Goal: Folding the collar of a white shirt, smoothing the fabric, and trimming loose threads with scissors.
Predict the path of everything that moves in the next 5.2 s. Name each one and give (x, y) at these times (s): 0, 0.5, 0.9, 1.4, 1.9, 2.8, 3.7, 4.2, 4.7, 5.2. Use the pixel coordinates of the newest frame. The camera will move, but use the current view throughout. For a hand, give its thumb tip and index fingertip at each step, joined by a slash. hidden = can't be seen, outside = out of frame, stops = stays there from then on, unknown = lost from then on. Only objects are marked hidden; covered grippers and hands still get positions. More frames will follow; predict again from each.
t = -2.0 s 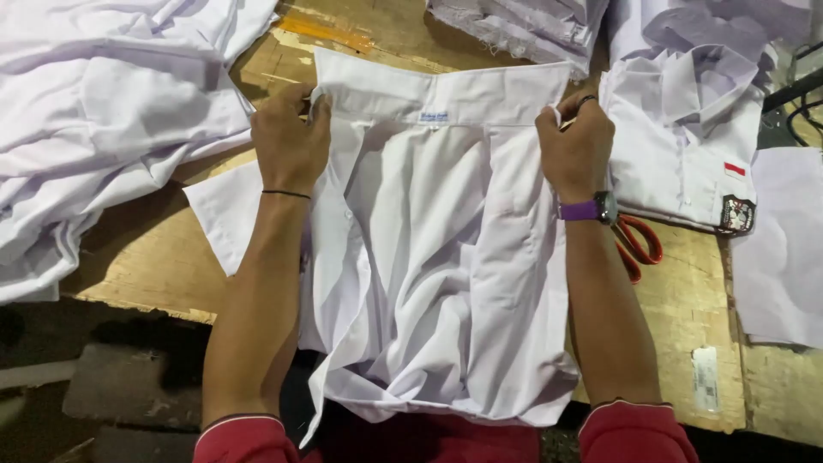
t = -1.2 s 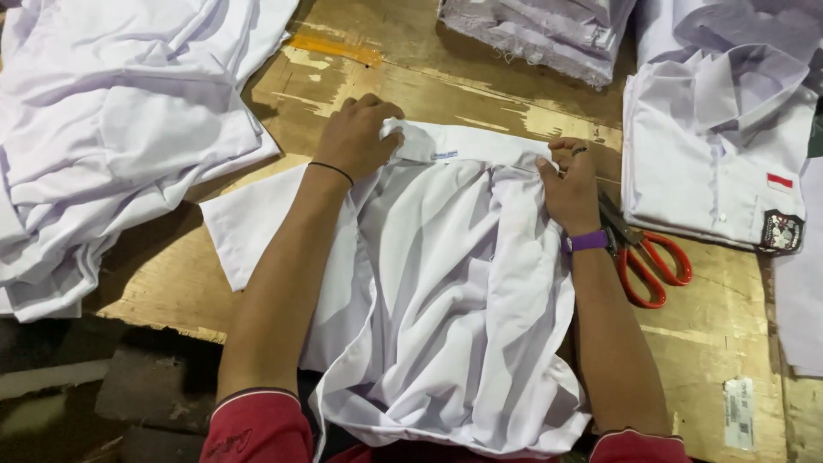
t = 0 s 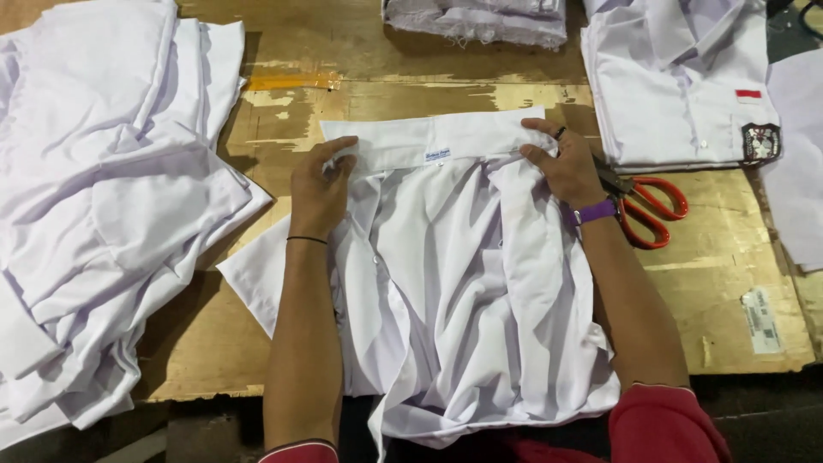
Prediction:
white short-sleeved shirt: (453, 277) (461, 275) (460, 276) (462, 280) (461, 282) (460, 283) (474, 279) (468, 296) stops
left hand: (352, 159)/(354, 139) (348, 161)/(343, 134) (352, 166)/(346, 139) (351, 155)/(347, 146) (364, 157)/(349, 150) (367, 164)/(349, 166) (362, 153)/(349, 158) (442, 184)/(436, 170) (443, 224)/(426, 204) (438, 180)/(415, 199)
right hand: (518, 146)/(524, 122) (539, 136)/(536, 116) (529, 142)/(535, 134) (535, 136)/(540, 131) (528, 144)/(541, 135) (522, 132)/(534, 128) (544, 117)/(566, 118) (467, 207)/(456, 183) (465, 204)/(474, 192) (465, 233)/(470, 215)

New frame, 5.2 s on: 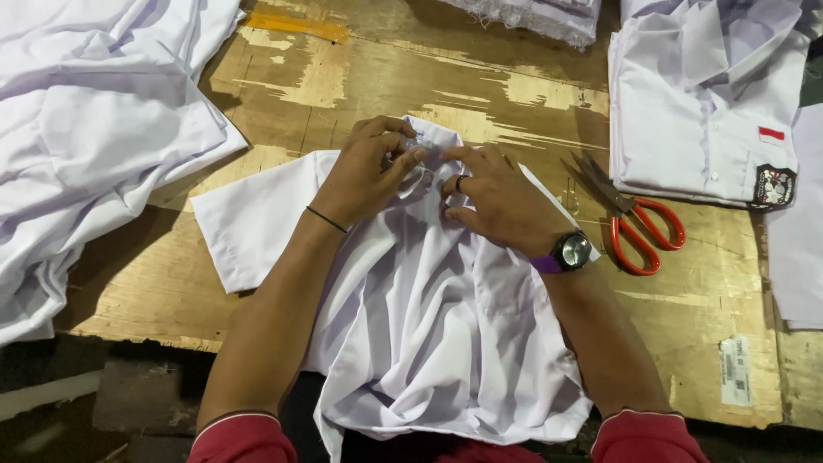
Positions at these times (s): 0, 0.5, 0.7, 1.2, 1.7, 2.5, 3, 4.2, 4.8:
white short-sleeved shirt: (433, 283) (438, 285) (440, 286) (435, 286) (432, 290) (437, 281) (423, 262) (441, 272) (433, 272)
left hand: (423, 153)/(397, 169) (428, 170)/(415, 172) (428, 197)/(421, 193) (380, 163)/(391, 139) (403, 188)/(394, 158) (311, 99)/(291, 84) (304, 90)/(295, 87) (461, 167)/(443, 130) (329, 97)/(297, 50)
right hand: (444, 217)/(453, 199) (447, 193)/(445, 182) (439, 200)/(446, 182) (478, 169)/(468, 155) (465, 183)/(490, 167) (572, 134)/(569, 122) (520, 102)/(532, 98) (512, 125)/(529, 145) (512, 119)/(544, 141)

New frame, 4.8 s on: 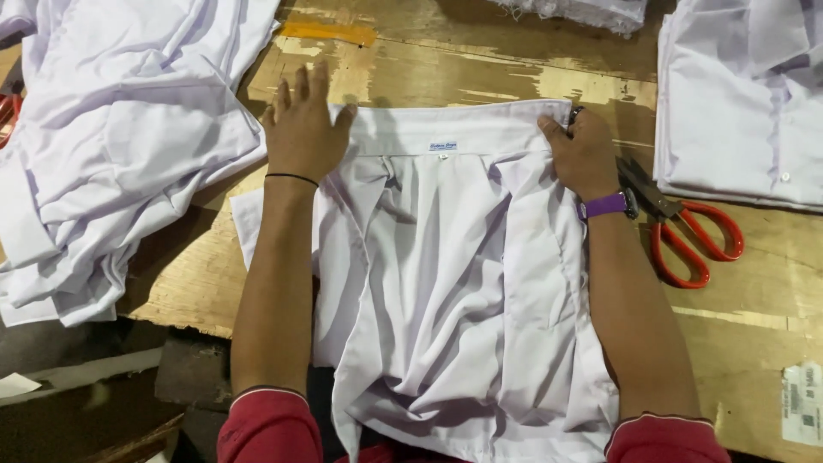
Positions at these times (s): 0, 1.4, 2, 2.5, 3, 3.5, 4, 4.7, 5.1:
left hand: (350, 105)/(321, 60) (347, 138)/(349, 119) (335, 133)/(355, 129) (339, 120)/(342, 126) (358, 146)/(356, 123) (338, 118)/(335, 117) (476, 137)/(457, 136) (407, 130)/(386, 137) (380, 153)/(359, 145)
right hand: (542, 119)/(577, 142) (567, 128)/(561, 123) (615, 102)/(578, 119) (554, 123)/(559, 109) (550, 124)/(558, 108) (545, 129)/(558, 113) (539, 134)/(551, 117) (549, 126)/(559, 113) (554, 123)/(561, 114)

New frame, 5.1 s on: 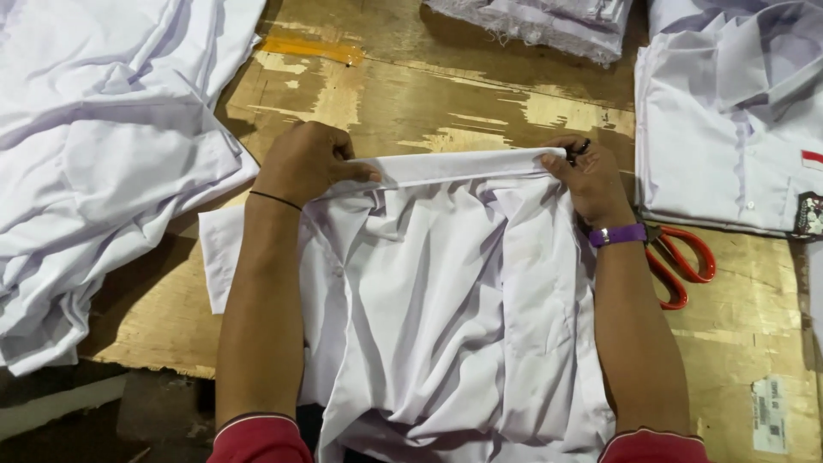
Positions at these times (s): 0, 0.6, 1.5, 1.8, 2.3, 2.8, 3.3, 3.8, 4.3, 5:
white short-sleeved shirt: (447, 298) (443, 302) (447, 290) (443, 287) (444, 283) (444, 286) (444, 289) (445, 295) (443, 292) (437, 283)
left hand: (372, 180)/(349, 171) (342, 212)/(340, 145) (319, 138)/(319, 160) (317, 146)/(304, 116) (436, 199)/(428, 163) (436, 172)/(407, 132) (397, 171)/(388, 148) (348, 155)/(315, 135) (334, 160)/(321, 146) (311, 124)/(307, 145)
right hand: (545, 153)/(551, 144) (559, 149)/(558, 141) (571, 146)/(560, 152) (545, 144)/(567, 117) (437, 193)/(446, 161) (462, 182)/(472, 151) (472, 176)/(490, 150) (485, 171)/(506, 149) (547, 152)/(553, 156) (580, 127)/(582, 128)

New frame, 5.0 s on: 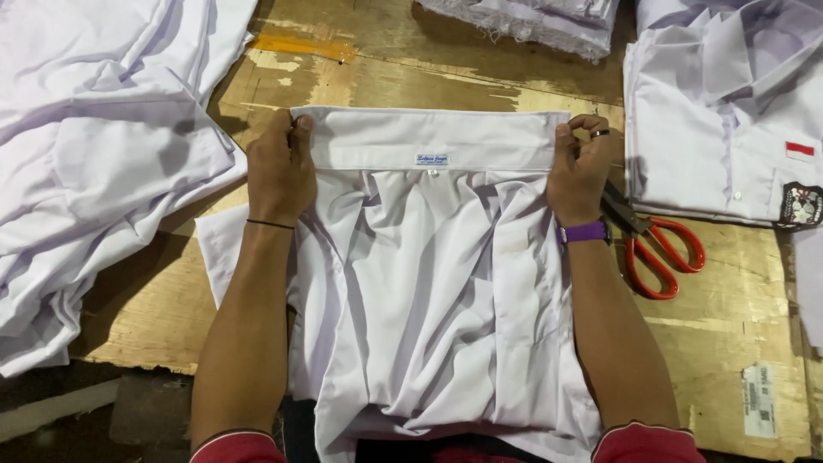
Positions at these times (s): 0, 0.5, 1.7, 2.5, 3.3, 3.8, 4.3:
white short-sleeved shirt: (431, 277) (437, 277) (436, 281) (434, 303) stops
left hand: (303, 119)/(299, 140) (304, 117)/(300, 137) (322, 179)/(324, 162) (306, 176)/(318, 166) (331, 184)/(319, 160) (307, 171)/(323, 164) (321, 194)/(329, 171)
right hand: (569, 119)/(571, 120) (584, 117)/(588, 122) (541, 173)/(545, 151) (543, 169)/(547, 175) (537, 176)/(546, 158) (551, 162)/(545, 155) (554, 184)/(536, 170)

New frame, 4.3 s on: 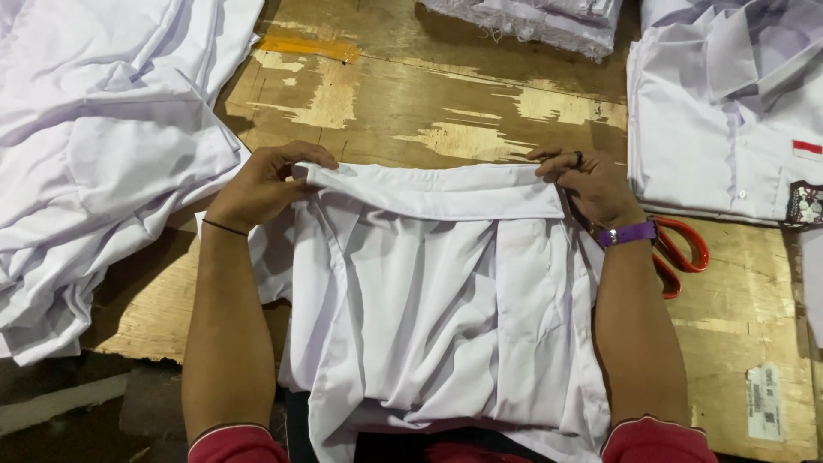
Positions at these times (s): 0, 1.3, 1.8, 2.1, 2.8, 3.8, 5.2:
white short-sleeved shirt: (440, 302) (436, 279) (434, 279) (435, 276) (438, 273) (439, 270) (444, 267)
red-handled scissors: (669, 248) (669, 248) (669, 248) (669, 248) (669, 248) (652, 223) (661, 218)
left hand: (324, 190)/(331, 167) (309, 144)/(310, 155) (320, 148)/(320, 149) (315, 144)/(316, 140) (320, 149)/(301, 93) (519, 211)/(517, 211) (543, 259)/(546, 247)
right hand: (555, 181)/(537, 168) (548, 144)/(551, 151) (553, 143)/(555, 150) (549, 145)/(554, 148) (554, 145)/(555, 129) (659, 244)/(663, 220) (654, 236)/(657, 202)

